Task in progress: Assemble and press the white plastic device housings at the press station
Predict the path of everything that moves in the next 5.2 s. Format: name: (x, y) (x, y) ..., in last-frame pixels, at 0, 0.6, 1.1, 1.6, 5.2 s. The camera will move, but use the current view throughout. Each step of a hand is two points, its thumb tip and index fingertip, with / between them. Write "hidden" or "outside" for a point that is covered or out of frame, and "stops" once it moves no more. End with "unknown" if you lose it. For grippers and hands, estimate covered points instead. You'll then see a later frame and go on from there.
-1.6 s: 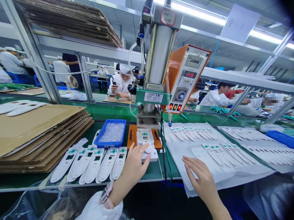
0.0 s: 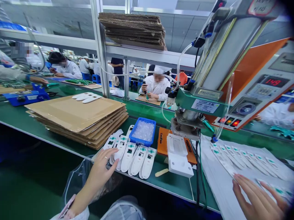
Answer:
white plastic housing with green label: (224, 160) (182, 152) (179, 146) (181, 151) (181, 151)
left hand: (117, 159)/(118, 152) (116, 163)/(117, 157) (119, 163)/(121, 157) (165, 174)/(172, 169) unknown
right hand: (235, 190)/(237, 182) (188, 171)/(183, 166) (182, 160)/(178, 160) (232, 175)/(230, 170) (242, 182)/(236, 180)

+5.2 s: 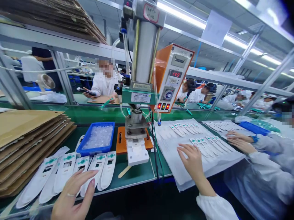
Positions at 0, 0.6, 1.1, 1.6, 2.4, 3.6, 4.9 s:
white plastic housing with green label: (136, 149) (137, 148) (137, 145) (74, 176) (86, 174) stops
white plastic housing with green label: (198, 147) (198, 147) (199, 151) (162, 156) (139, 145) (137, 149) (103, 166)
right hand: (179, 150)/(178, 150) (210, 156)/(205, 155) (204, 158)/(203, 157) (170, 175)/(166, 175) (140, 161)/(135, 162) (184, 137)/(182, 136) (173, 174)/(168, 170)

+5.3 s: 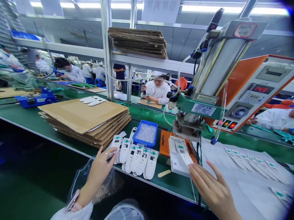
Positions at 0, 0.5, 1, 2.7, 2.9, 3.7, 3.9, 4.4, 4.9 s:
white plastic housing with green label: (114, 147) (115, 143) stops
white plastic housing with green label: (184, 153) (182, 149) (181, 148) (159, 141) (146, 133) (142, 131) stops
white plastic housing with green label: hidden (291, 201) (291, 201) hidden (274, 196) (182, 151) (180, 149) (178, 148) (176, 152)
left hand: (116, 153)/(117, 150) (115, 152)/(115, 147) (121, 154)/(122, 147) (159, 151)/(159, 146) (147, 142)/(147, 139) (140, 147)/(141, 140) (139, 148)/(140, 141) (138, 150)/(140, 144) unknown
right hand: (196, 176)/(187, 170) (188, 164)/(180, 161) (195, 169)/(189, 164) unknown

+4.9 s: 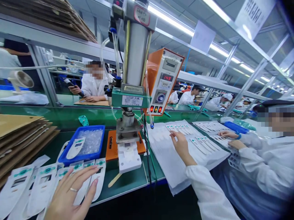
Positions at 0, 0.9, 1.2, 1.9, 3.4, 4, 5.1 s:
white plastic housing with green label: (128, 152) (128, 148) (127, 150) (88, 148) stops
white plastic housing with green label: hidden (172, 131) (176, 132) (148, 155) (129, 155) (129, 149) (72, 150)
white plastic housing with green label: hidden hidden hidden (198, 147) (198, 147) (198, 147) (149, 154)
right hand: (171, 135)/(169, 133) (171, 134)/(174, 135) (174, 134)/(174, 136) (156, 173)/(153, 171) (192, 148)/(191, 148) (206, 154)/(207, 154) (160, 170)/(156, 169)

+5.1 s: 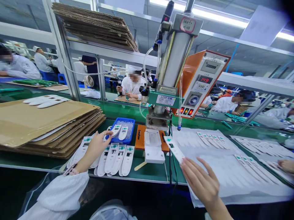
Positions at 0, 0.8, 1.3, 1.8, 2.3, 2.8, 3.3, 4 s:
white plastic housing with green label: (175, 150) (153, 140) (159, 140) (159, 140) (156, 138) (132, 141) (122, 130) (124, 129)
white plastic housing with green label: hidden hidden (204, 136) (204, 136) (206, 134) (196, 154) (155, 144) (153, 142)
left hand: (113, 136)/(113, 134) (111, 148)/(113, 142) (135, 158)/(137, 150) (146, 160)/(147, 151) (158, 155)/(160, 148) (133, 149)/(134, 145) (122, 135)/(123, 133) (114, 152)/(118, 146)
right hand: (184, 168)/(180, 166) (153, 151)/(152, 151) (198, 139)/(198, 140) (204, 140)/(207, 141) (209, 137)/(209, 138) (205, 172)/(207, 167) (162, 161)/(157, 156) (156, 154)/(152, 152)

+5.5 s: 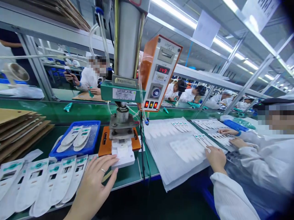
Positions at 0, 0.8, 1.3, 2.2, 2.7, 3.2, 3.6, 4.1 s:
white plastic housing with green label: (123, 150) (121, 150) (82, 180) (90, 170) stops
white plastic housing with green label: (201, 142) (201, 142) (180, 142) (121, 146) (122, 150) (122, 150) (121, 145) (115, 153)
left hand: (117, 170)/(119, 161) (120, 165)/(122, 160) (76, 203)/(78, 194) (75, 200)/(79, 189) (81, 199)/(87, 192) (116, 174)/(118, 164) (125, 165)/(126, 152) (109, 172)/(112, 166)

